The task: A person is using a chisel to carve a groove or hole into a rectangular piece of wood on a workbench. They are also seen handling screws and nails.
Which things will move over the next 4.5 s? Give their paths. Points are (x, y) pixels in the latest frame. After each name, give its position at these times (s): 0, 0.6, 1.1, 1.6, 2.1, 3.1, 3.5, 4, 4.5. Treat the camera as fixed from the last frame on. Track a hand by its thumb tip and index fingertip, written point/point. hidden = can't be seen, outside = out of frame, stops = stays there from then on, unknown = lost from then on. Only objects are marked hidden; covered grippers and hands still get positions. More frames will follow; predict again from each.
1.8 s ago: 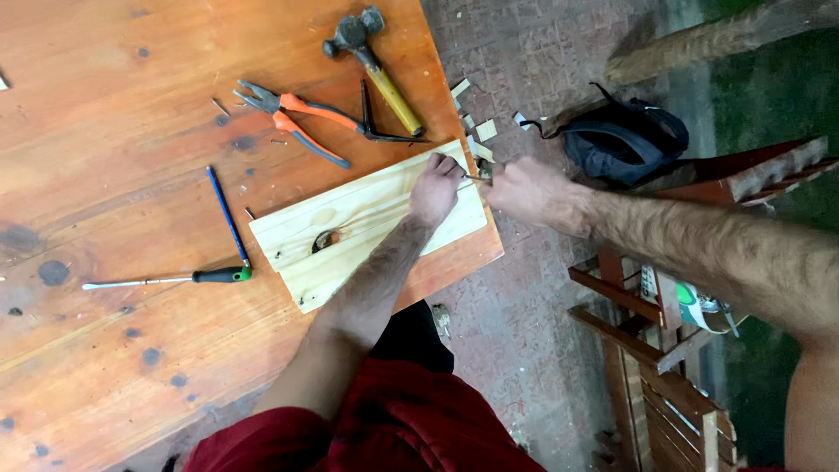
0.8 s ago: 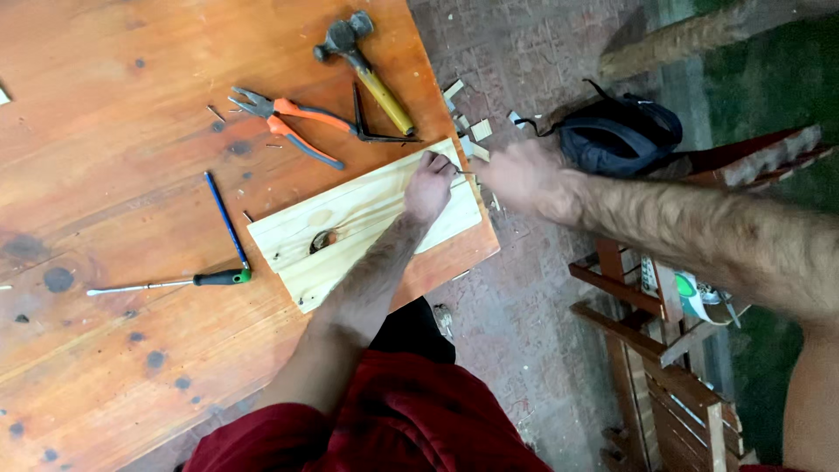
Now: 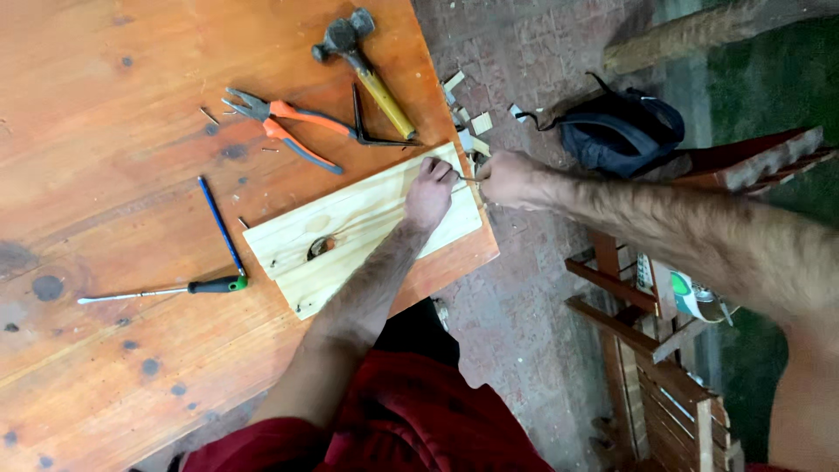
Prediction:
left hand: (455, 181)/(455, 180) (461, 196)/(457, 168) (456, 199)/(456, 183) (462, 189)/(458, 183) (462, 183)/(457, 183) (462, 176)/(458, 175) (468, 188)/(465, 174) (464, 182)/(458, 181) (466, 182)/(460, 181)
right hand: (484, 187)/(469, 185) (496, 192)/(491, 190) (486, 196)/(480, 200) (487, 194)/(481, 192) (498, 195)/(500, 181) (489, 185)/(498, 195) (506, 178)/(505, 187) (489, 183)/(500, 196) (493, 192)/(508, 194)

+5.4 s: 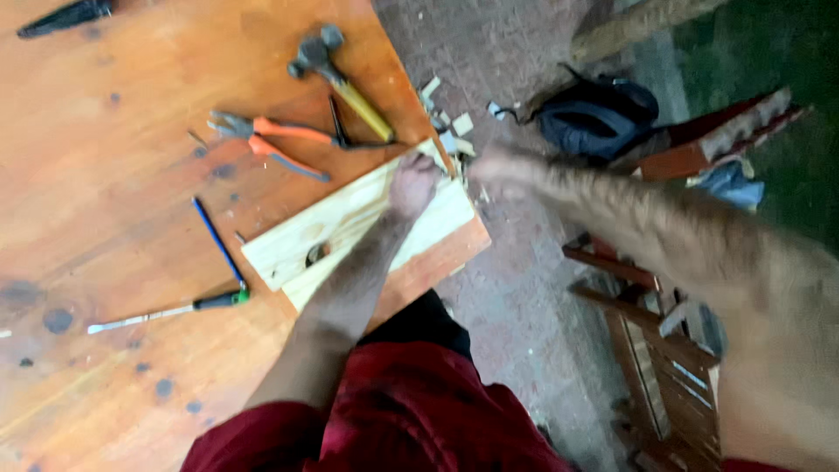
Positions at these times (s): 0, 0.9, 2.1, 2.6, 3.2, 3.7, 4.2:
thin metal-shafted chisel: (459, 176) (457, 177) (438, 187) (438, 193) (450, 198) (450, 187) (453, 185)
left hand: (440, 175)/(437, 176) (439, 176)/(438, 178) (440, 184)/(435, 175) (441, 183)/(431, 183) (447, 190)/(433, 191) (440, 190)/(438, 177) (444, 181)/(435, 183)
right hand: (457, 176)/(473, 186) (459, 186)/(475, 178) (458, 187)/(472, 189) (457, 186)/(461, 189) (466, 197)/(473, 196) (454, 189)/(469, 183) (478, 193)/(486, 194)

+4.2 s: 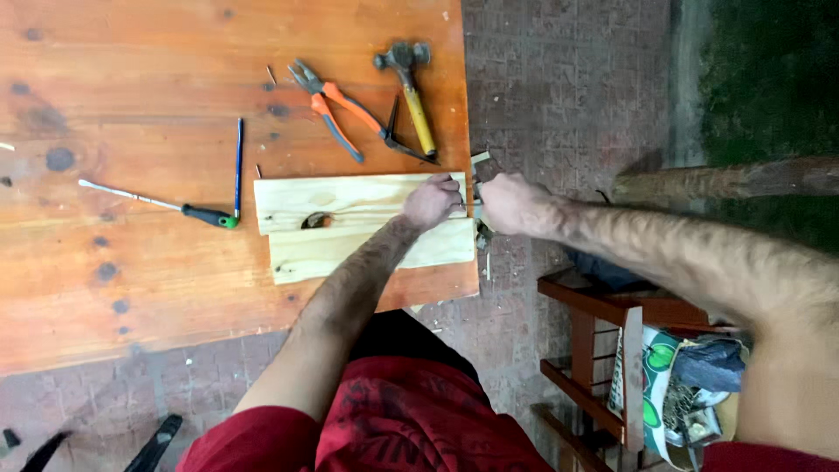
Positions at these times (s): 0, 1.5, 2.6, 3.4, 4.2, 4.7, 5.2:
right hand: (493, 217)/(500, 223) (496, 210)/(497, 212) (488, 203)/(499, 205) (487, 207)/(500, 209) (491, 202)/(502, 212) (504, 205)/(503, 204) (496, 200)/(491, 194)

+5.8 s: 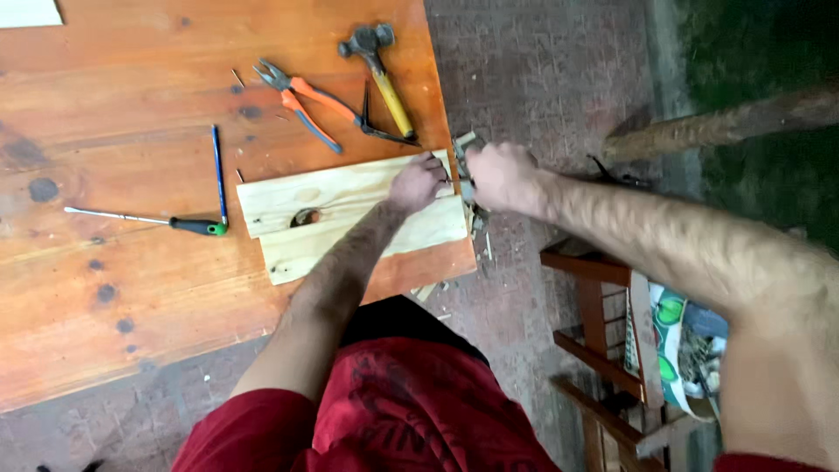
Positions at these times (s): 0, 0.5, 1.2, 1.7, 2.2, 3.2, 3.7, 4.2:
right hand: (473, 186)/(481, 172) (476, 179)/(484, 188) (473, 174)/(480, 182) (458, 162)/(465, 175) (466, 180)/(477, 191) (478, 181)/(484, 183) (469, 182)/(478, 186) (479, 177)/(483, 186)

